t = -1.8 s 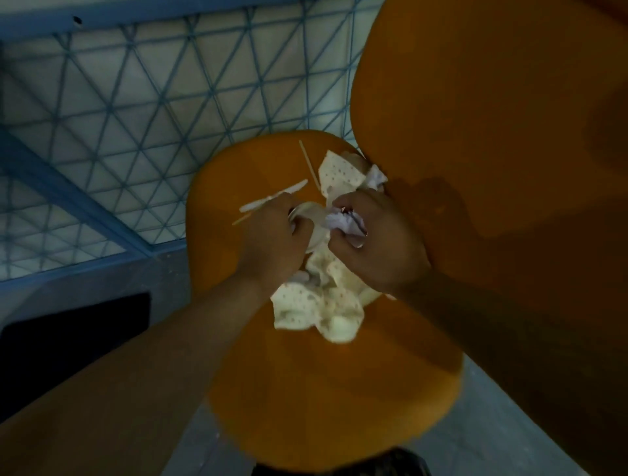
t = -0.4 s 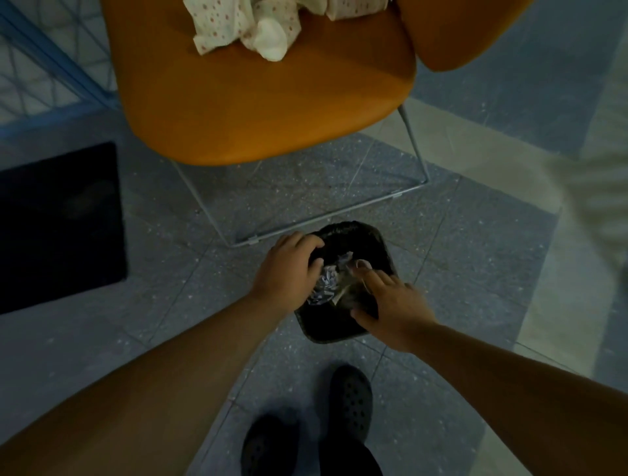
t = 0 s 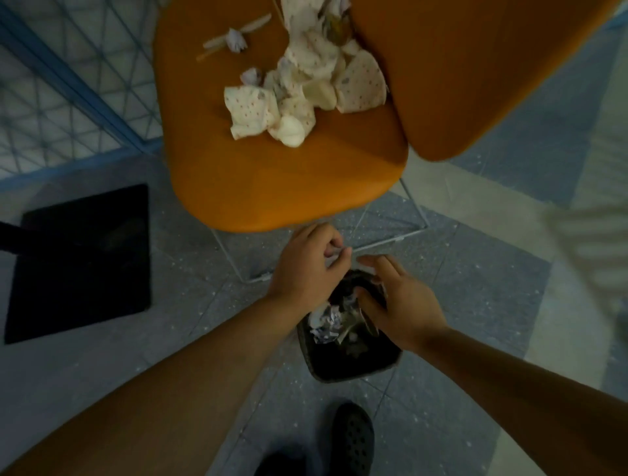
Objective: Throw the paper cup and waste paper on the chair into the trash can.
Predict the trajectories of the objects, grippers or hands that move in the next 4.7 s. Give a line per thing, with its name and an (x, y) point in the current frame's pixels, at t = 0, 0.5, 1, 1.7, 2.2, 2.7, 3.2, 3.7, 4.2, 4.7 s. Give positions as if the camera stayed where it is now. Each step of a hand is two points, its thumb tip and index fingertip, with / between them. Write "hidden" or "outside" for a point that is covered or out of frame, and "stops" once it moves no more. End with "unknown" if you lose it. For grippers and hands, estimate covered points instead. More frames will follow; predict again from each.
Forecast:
small white paper ball: (235, 40) (235, 40) (235, 40) (225, 31) (214, 36) (214, 14) (280, 135) (330, 303) (331, 316) (331, 316)
thin wooden stick: (216, 50) (216, 50) (226, 45) (240, 39) (244, 37) (250, 9) (304, 150) (361, 299) (352, 298) (352, 298)
left hand: (350, 247)/(340, 249) outside (232, 23)/(226, 1) (226, 21)/(227, 31) (217, 21)/(216, 32) outside (292, 133)/(283, 120) (336, 317)/(330, 296) (322, 307)/(323, 287) (349, 244)/(348, 213)
right hand: (356, 287)/(357, 256) (286, 44)/outside (258, 13)/outside (251, 34)/(245, 28) (257, 24)/(254, 28) outside (318, 128)/(321, 138) (372, 287)/(368, 290) (348, 318)/(353, 284) (359, 265)/(356, 242)

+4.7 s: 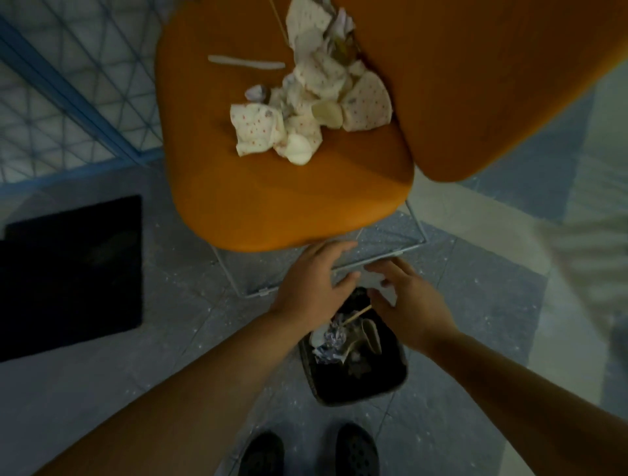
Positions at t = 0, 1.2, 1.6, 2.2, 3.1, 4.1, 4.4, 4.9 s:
white plastic knife: (246, 63) (246, 63) (259, 68) (241, 50) (336, 120) (327, 373) (333, 382) (333, 382)
thin wooden stick: (279, 20) (279, 20) (269, 3) (262, 14) (402, 11) (347, 369) (349, 351) (349, 351)
right hand: (369, 288)/(365, 264) (266, 21)/(269, 12) (262, 14)/outside (259, 10)/outside outside (357, 379)/(347, 345) (365, 356)/(355, 325) (380, 187)/(380, 162)

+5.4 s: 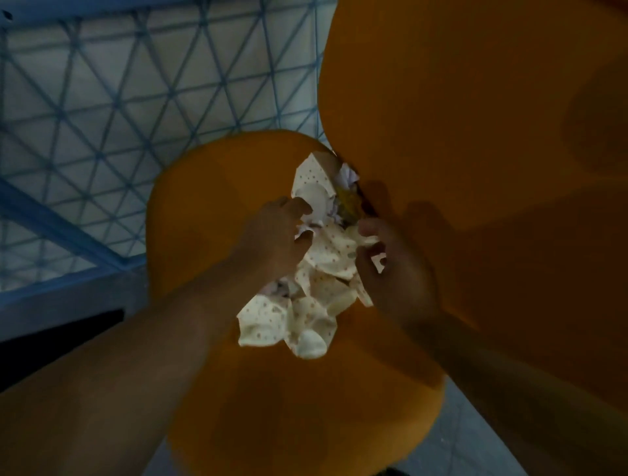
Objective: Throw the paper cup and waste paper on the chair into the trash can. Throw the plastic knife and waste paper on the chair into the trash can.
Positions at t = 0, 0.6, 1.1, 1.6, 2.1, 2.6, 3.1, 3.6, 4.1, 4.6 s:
small white plastic lid: (314, 199) (300, 195) (289, 192) (290, 194) (376, 455) outside outside hidden hidden hidden
crushed dotted paper cup: (312, 176) (314, 175) (314, 177) (342, 189) (431, 406) outside outside outside stops
crushed dotted paper cup: (264, 320) (264, 320) (264, 320) (264, 320) (264, 320) (264, 320) (264, 320) (264, 320) (264, 320) (278, 325)
crushed dotted paper cup: (331, 292) (331, 292) (331, 292) (331, 292) (331, 292) (331, 292) (331, 292) (331, 292) (331, 292) (317, 304)
left hand: (312, 229)/(310, 206) (325, 200)/(295, 178) (279, 182)/(281, 176) (284, 189)/(277, 166) (377, 458)/(370, 409) outside outside outside (327, 429)/(313, 393) (299, 343)/(284, 288)
right hand: (358, 248)/(357, 222) (319, 171)/(325, 155) (313, 168)/(311, 152) (344, 186)/(341, 175) outside/(459, 451) outside outside outside (372, 471)/(367, 425) (314, 325)/(313, 284)

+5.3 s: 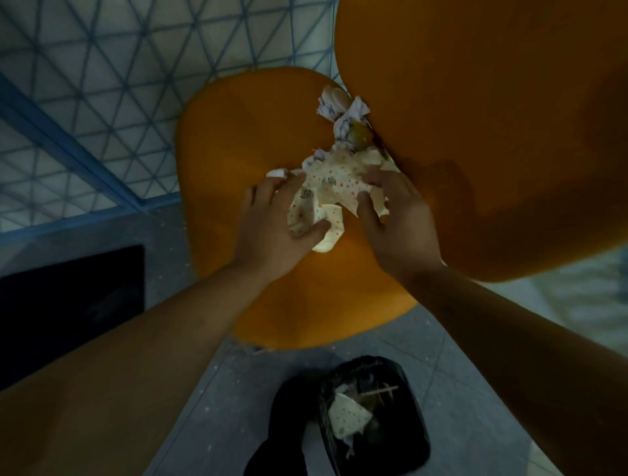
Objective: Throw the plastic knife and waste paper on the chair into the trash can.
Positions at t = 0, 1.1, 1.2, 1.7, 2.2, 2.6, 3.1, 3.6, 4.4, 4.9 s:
crushed dotted paper cup: (304, 209) (383, 434) (373, 454) stops
crushed dotted paper cup: (374, 196) hidden hidden (383, 427) stops
round translucent plastic lid: (337, 99) (337, 99) (337, 99) (337, 99) (337, 99) (337, 99) (338, 97) (319, 86) (368, 195) (376, 384)
crumpled white paper: (357, 109) (357, 109) (357, 109) (357, 109) (357, 109) (357, 109) (349, 114) (347, 108) (408, 225) (415, 398)
left hand: (329, 222)/(303, 177) (399, 451)/(377, 395) (393, 439)/(374, 391) (395, 352)/(392, 320) (328, 171)/(324, 147) (314, 103)/(312, 80) (337, 104)/(342, 89) (323, 89)/(312, 75) (396, 215)/(364, 187) (400, 426)/(373, 394)
right hand: (362, 193)/(365, 175) (409, 414)/(405, 387) (407, 411)/(402, 381) (410, 356)/(399, 330) (365, 187)/(363, 162) (348, 115)/(354, 95) (336, 110)/(343, 95) (344, 99)/(341, 94) (413, 228)/(407, 222) (422, 420)/(421, 405)

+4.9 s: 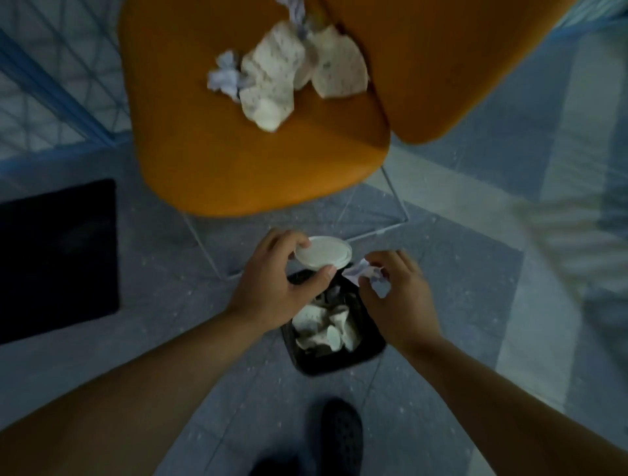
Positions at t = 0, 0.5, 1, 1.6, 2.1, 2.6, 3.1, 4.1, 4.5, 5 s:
round translucent plastic lid: (323, 252) (327, 296) (327, 296) (327, 296) hidden hidden hidden hidden hidden hidden
crumpled white paper: (367, 275) (361, 299) (335, 284) stops
large crumpled white paper: (225, 80) (225, 80) (225, 80) (225, 80) (233, 70) (211, 77) (200, 40) (328, 272) (328, 300) (326, 309)
small white paper ball: (226, 60) (226, 60) (226, 60) (226, 60) (226, 60) (225, 57) (222, 7) (340, 298) (338, 318) hidden
left hand: (333, 268)/(312, 248) (330, 283)/(310, 274) (328, 248)/(316, 242) (307, 39)/(292, 34) (240, 66)/(235, 48) (213, 82)/(211, 70) (207, 52)/(203, 36) (339, 285)/(330, 266) (332, 316)/(322, 283) (315, 183)/(306, 149)
right hand: (364, 278)/(364, 263) (355, 312)/(358, 297) (341, 285)/(346, 259) (315, 103)/(315, 70) (242, 28)/(239, 8) (226, 53)/(216, 52) (229, 16)/outside (348, 310)/(351, 283) (348, 310)/(352, 284) (343, 201)/(345, 174)

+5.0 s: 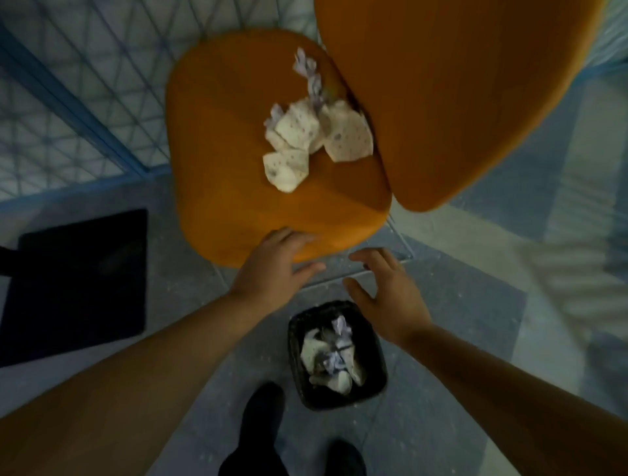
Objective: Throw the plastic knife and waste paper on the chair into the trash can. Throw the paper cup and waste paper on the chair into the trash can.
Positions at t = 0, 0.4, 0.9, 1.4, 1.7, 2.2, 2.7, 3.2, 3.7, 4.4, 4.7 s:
crumpled white paper: (303, 63) (303, 63) (303, 63) (309, 81) (299, 80) (280, 81) (304, 198) (320, 308) (323, 347) stops
crumpled white paper: (314, 84) (314, 84) (314, 84) (317, 93) (318, 85) (314, 60) (352, 209) (345, 354) (331, 361) stops
left hand: (324, 262)/(317, 230) (279, 124)/(267, 101) (283, 65)/(284, 41) (310, 81)/(312, 72) (297, 80)/(300, 68) (286, 84)/(281, 73) (312, 209)/(307, 187) (322, 331)/(317, 305) (328, 341)/(330, 315) (309, 186)/(287, 152) (317, 194)/(298, 163)
right hand: (345, 277)/(349, 253) (305, 128)/(314, 99) (309, 78)/(313, 60) (310, 94)/(307, 76) (306, 84)/(306, 67) (303, 63)/(312, 34) (338, 215)/(351, 206) (337, 370)/(348, 335) (343, 356)/(348, 323) (335, 201)/(341, 164) (326, 178)/(340, 137)

